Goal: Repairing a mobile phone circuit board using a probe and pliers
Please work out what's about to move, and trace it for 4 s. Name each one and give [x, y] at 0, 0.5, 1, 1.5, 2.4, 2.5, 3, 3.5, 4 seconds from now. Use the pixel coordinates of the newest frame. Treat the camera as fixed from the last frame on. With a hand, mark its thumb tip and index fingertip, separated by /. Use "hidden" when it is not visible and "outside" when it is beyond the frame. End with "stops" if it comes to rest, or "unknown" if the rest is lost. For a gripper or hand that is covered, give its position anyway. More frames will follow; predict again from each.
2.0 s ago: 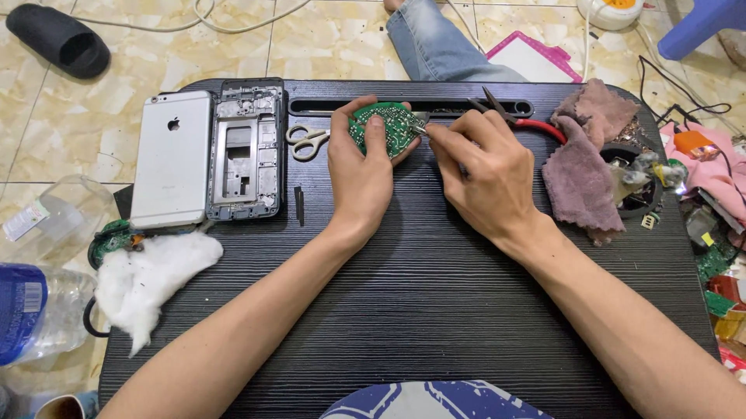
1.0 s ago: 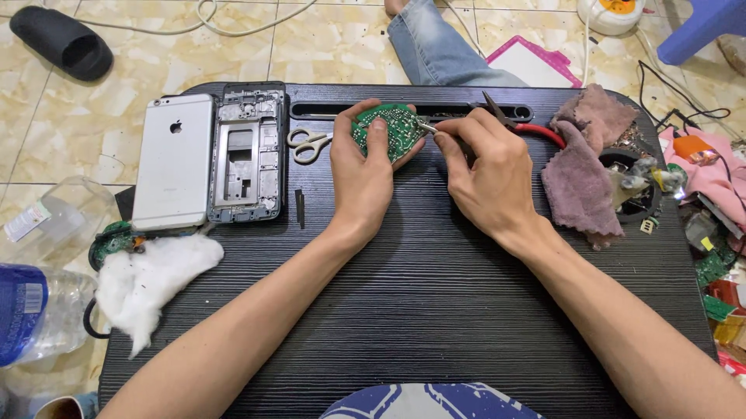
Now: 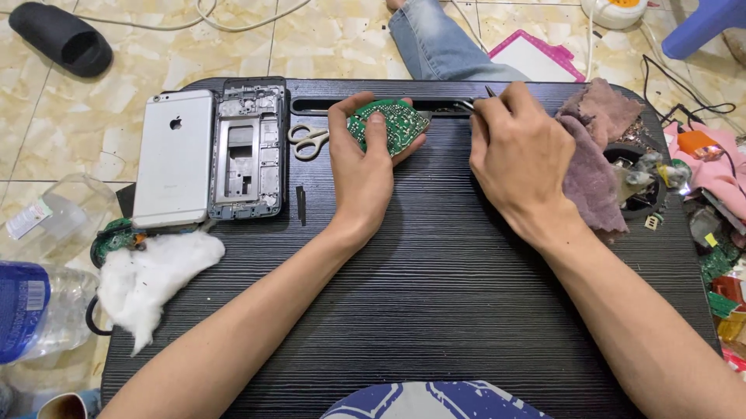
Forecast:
curved metal tweezers: [487, 119] [476, 119] [457, 140] [463, 138] [465, 142] [466, 142] [468, 132] [463, 138] [463, 137]
left hand: [374, 115]/[367, 94] [388, 122]/[371, 95] [391, 122]/[373, 96] [393, 123]/[375, 97] [397, 122]/[381, 96] [398, 122]/[382, 96] [393, 121]/[377, 95] stops
right hand: [475, 116]/[478, 112] [471, 125]/[460, 109] [442, 131]/[432, 130] [444, 132]/[437, 130] [444, 134]/[436, 128] [442, 133]/[436, 128] [452, 121]/[444, 122] [442, 130]/[436, 126] [445, 128]/[437, 128]

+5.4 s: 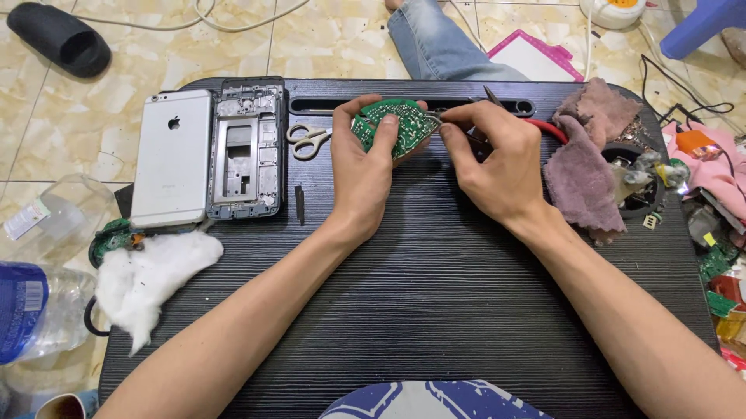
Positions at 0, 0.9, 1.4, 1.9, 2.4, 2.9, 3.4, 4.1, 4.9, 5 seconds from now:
green circuit board: [394, 126] [403, 139] stops
left hand: [393, 118]/[377, 98] [402, 119]/[404, 100] [409, 121]/[408, 102] [418, 120]/[406, 101] [429, 131]/[417, 114] [426, 128]/[414, 114] [426, 127]/[411, 113] stops

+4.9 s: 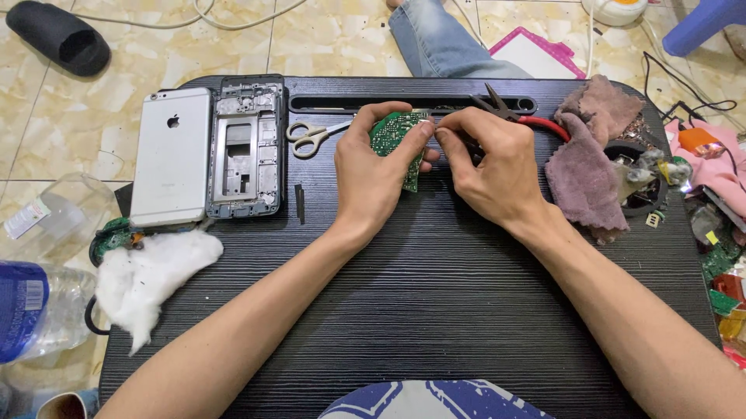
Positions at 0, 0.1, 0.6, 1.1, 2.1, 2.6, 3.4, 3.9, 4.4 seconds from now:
right hand: [441, 126]/[436, 130] [441, 124]/[436, 127] [444, 120]/[437, 122] [451, 120]/[440, 129] [442, 120]/[438, 121] [448, 124]/[441, 134] [448, 117]/[437, 110] [443, 120]/[435, 115] [444, 121]/[436, 123]

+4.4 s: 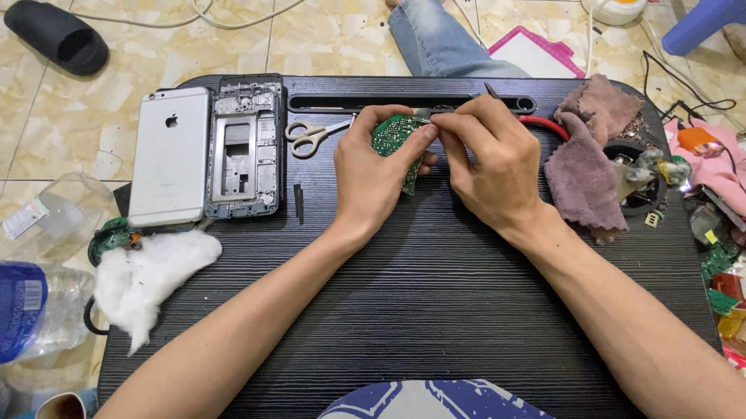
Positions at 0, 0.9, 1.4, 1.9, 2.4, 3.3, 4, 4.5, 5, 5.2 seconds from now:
right hand: [443, 120]/[435, 122] [442, 121]/[438, 114] [441, 130]/[440, 129] [445, 134]/[440, 127] [450, 125]/[447, 117] stops

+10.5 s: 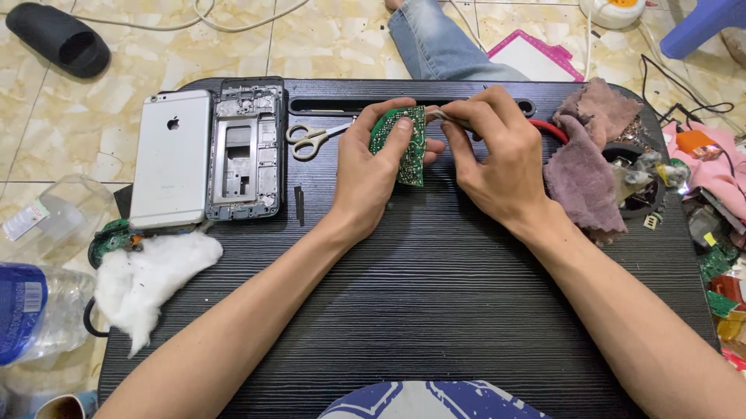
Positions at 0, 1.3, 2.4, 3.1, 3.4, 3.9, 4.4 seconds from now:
curved metal tweezers: [464, 126] [450, 137] [458, 130] stops
left hand: [404, 122]/[412, 104] [417, 126]/[401, 110] [430, 133]/[413, 110] stops
right hand: [447, 115]/[441, 109] [435, 125]/[417, 114] [442, 120]/[425, 112] [444, 121]/[430, 112] [446, 119]/[432, 117] stops

